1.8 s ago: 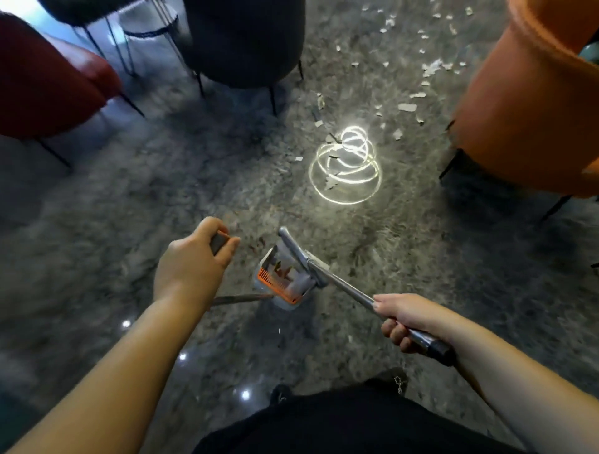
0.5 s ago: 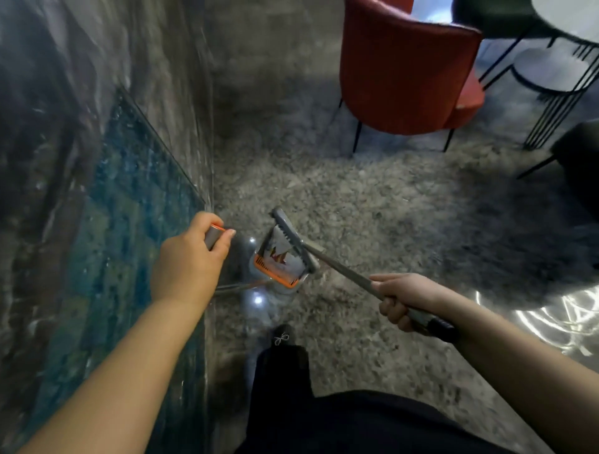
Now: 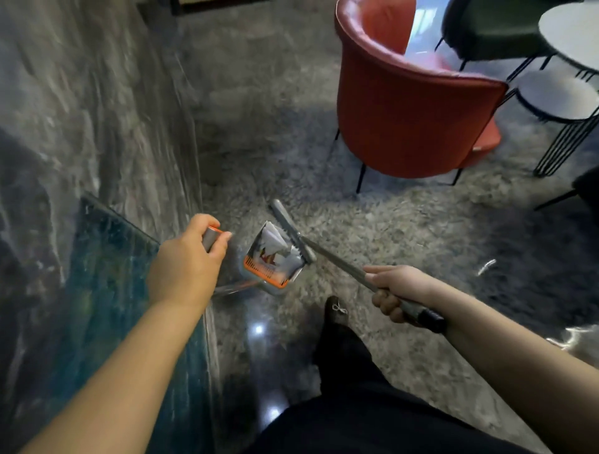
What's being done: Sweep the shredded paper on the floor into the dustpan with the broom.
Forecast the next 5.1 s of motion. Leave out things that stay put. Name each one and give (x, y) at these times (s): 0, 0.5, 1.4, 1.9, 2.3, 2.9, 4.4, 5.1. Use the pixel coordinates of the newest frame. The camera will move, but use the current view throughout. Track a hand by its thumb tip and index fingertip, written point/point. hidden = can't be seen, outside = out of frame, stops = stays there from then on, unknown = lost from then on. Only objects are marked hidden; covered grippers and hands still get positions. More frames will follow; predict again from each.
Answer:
grey broom with metal handle: (328, 254) (292, 103) outside outside outside outside outside outside
grey long-handled dustpan with orange comb: (272, 261) (257, 92) outside outside outside outside outside outside
pile of paper scraps and wrappers: (274, 256) (258, 88) outside outside outside outside outside outside
left hand: (226, 233)/(215, 232) (219, 76)/(212, 73) outside outside outside outside outside outside
right hand: (368, 276)/(357, 268) (319, 105)/(318, 110) outside outside outside outside outside outside

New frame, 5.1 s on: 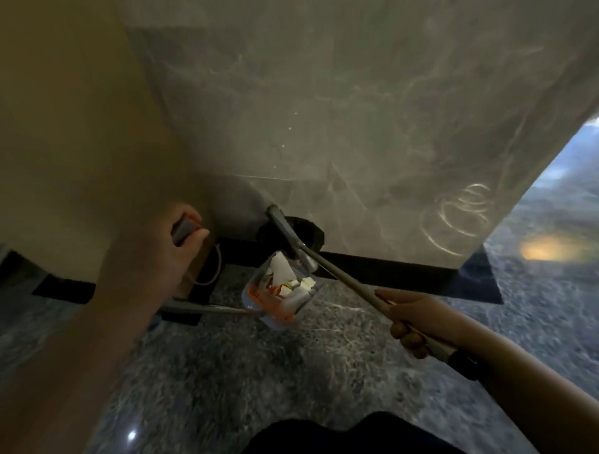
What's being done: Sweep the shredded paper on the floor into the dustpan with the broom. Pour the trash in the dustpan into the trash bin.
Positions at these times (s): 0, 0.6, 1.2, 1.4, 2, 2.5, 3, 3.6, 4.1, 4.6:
grey broom with metal handle: (337, 273) (364, 216) (361, 160) (366, 148) (377, 136) (387, 135) (387, 129) (391, 129) (392, 130) (387, 135)
grey long-handled dustpan with orange comb: (278, 295) (350, 215) (361, 149) (372, 137) (384, 123) (401, 112) (396, 112) (399, 109) (395, 113) (390, 114)
pile of paper scraps and wrappers: (287, 285) (352, 209) (362, 144) (372, 132) (384, 120) (403, 111) (398, 112) (400, 108) (398, 113) (397, 117)
left hand: (206, 231)/(198, 227) (276, 159)/(269, 156) (312, 106)/(305, 100) (332, 99)/(323, 95) (352, 82)/(339, 76) (385, 89)/(374, 87) (386, 99)/(377, 97) (384, 88)/(377, 86) (385, 97)/(376, 93) (378, 97)/(373, 92)
right hand: (383, 308)/(373, 286) (411, 229)/(395, 218) (401, 165)/(385, 163) (402, 149)/(385, 149) (401, 141)/(396, 139) (408, 137)/(394, 140) (404, 138)/(400, 134) (405, 139)/(405, 133) (407, 139)/(405, 133) (405, 139)/(395, 144)

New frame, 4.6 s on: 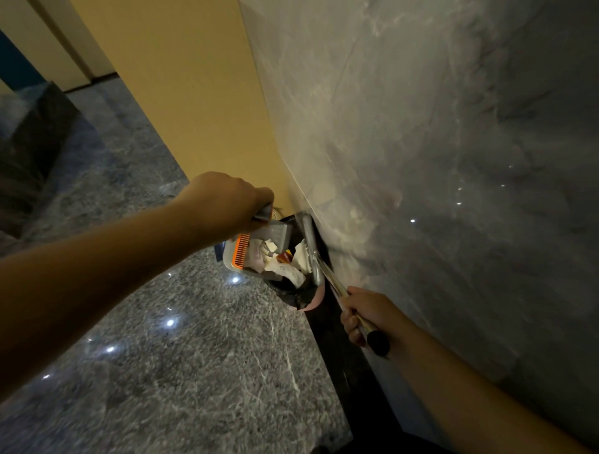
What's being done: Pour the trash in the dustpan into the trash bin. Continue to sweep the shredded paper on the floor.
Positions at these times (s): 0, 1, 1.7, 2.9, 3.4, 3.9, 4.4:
grey broom with metal handle: (327, 271) (328, 274) (325, 276) (291, 287) (203, 325) (47, 373) outside
grey long-handled dustpan with orange comb: (259, 251) (268, 255) (272, 248) (234, 281) (106, 359) outside outside
pile of paper scraps and wrappers: (284, 262) (294, 266) hidden hidden (300, 272) (300, 272) hidden
left hand: (264, 214)/(262, 201) (275, 217)/(272, 206) (267, 176)/(255, 163) (204, 207)/(189, 199) (27, 311)/outside outside outside
right hand: (339, 302)/(336, 294) (338, 303)/(336, 295) (339, 305)/(332, 297) (302, 313)/(296, 301) (220, 347)/(217, 332) (79, 378)/(72, 378) (15, 331)/(10, 332)

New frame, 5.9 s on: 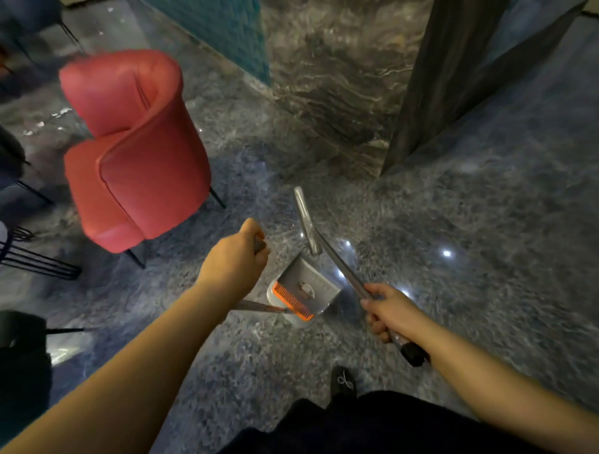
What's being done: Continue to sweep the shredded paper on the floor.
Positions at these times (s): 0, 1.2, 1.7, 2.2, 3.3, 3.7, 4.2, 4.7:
grey broom with metal handle: (334, 256) (287, 83) (257, 43) (225, 24) (140, 17) (108, 12) (75, 7) (44, 13)
grey long-handled dustpan with orange comb: (303, 290) (265, 67) (243, 25) outside outside outside outside outside
left hand: (266, 246)/(258, 240) (246, 56)/(244, 54) (221, 22)/(218, 19) outside outside outside outside outside
right hand: (363, 300)/(361, 285) (306, 99)/(307, 97) (275, 53)/(274, 52) (241, 30)/(239, 29) (163, 16)/(158, 18) (127, 10)/(127, 16) (95, 6)/(96, 11) (61, 9)/(61, 15)

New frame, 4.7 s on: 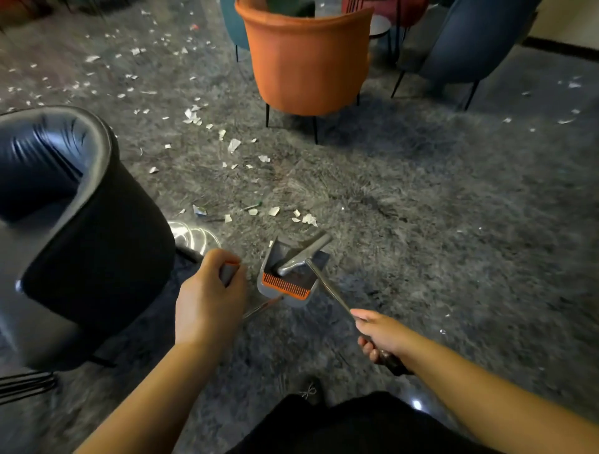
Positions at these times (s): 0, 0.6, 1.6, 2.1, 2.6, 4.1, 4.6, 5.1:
grey broom with metal handle: (324, 279) (307, 187) (314, 147) (306, 149) (291, 150) (264, 169) (265, 148) (247, 142)
grey long-handled dustpan with orange comb: (292, 273) (285, 155) (243, 158) (244, 144) (248, 129) (241, 146) (234, 146) (203, 148)
cluster of white shredded paper: (299, 217) (299, 217) (299, 217) (299, 217) (284, 216) (235, 213) stops
left hand: (240, 267)/(235, 266) (250, 160)/(245, 156) (221, 144)/(217, 142) (227, 126)/(222, 125) (240, 114)/(235, 115) (220, 131)/(215, 129) (205, 137)/(201, 138) (171, 141)/(168, 142)
right hand: (358, 321)/(350, 309) (338, 204)/(336, 203) (338, 163)/(338, 163) (328, 161)/(324, 162) (312, 157)/(308, 163) (289, 166)/(286, 170) (288, 149)/(288, 152) (267, 138)/(265, 142)

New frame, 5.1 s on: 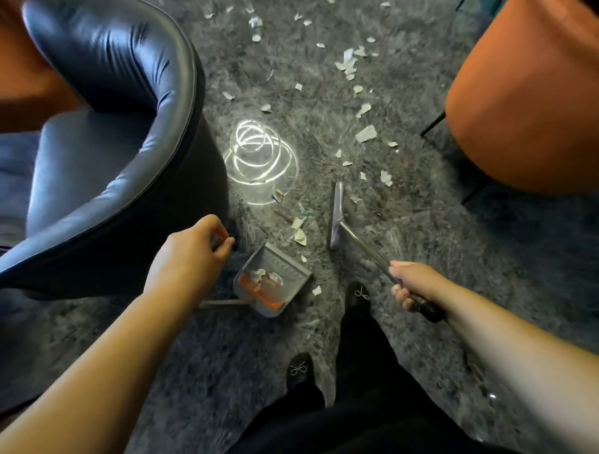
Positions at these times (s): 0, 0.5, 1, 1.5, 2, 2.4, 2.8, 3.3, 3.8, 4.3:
grey broom with metal handle: (361, 243) (345, 191) (319, 233) (330, 248) (359, 272) (313, 311) (312, 305) (340, 224) (328, 137) (290, 120)
grey long-handled dustpan with orange comb: (271, 281) (277, 225) (277, 226) (272, 277) (268, 326) (265, 337) (267, 341) (274, 258) (275, 162) (268, 129)
cluster of white shredded paper: (299, 232) (299, 232) (269, 272) (269, 282) (268, 312) (266, 316) (267, 318) (273, 263) (271, 231) (270, 224)
left hand: (232, 237)/(225, 240) (255, 184)/(245, 185) (254, 183)/(246, 186) (231, 243)/(224, 243) (241, 278)/(233, 279) (252, 285)/(241, 289) (231, 296)/(220, 297) (226, 224)/(219, 228) (243, 128)/(237, 132) (229, 110)/(221, 113)
right hand: (391, 270)/(386, 260) (374, 206)/(364, 209) (357, 239)/(344, 242) (374, 267)/(362, 254) (386, 296)/(378, 282) (348, 332)/(338, 319) (356, 330)/(346, 311) (374, 250)/(367, 234) (357, 153)/(352, 154) (322, 124)/(313, 131)

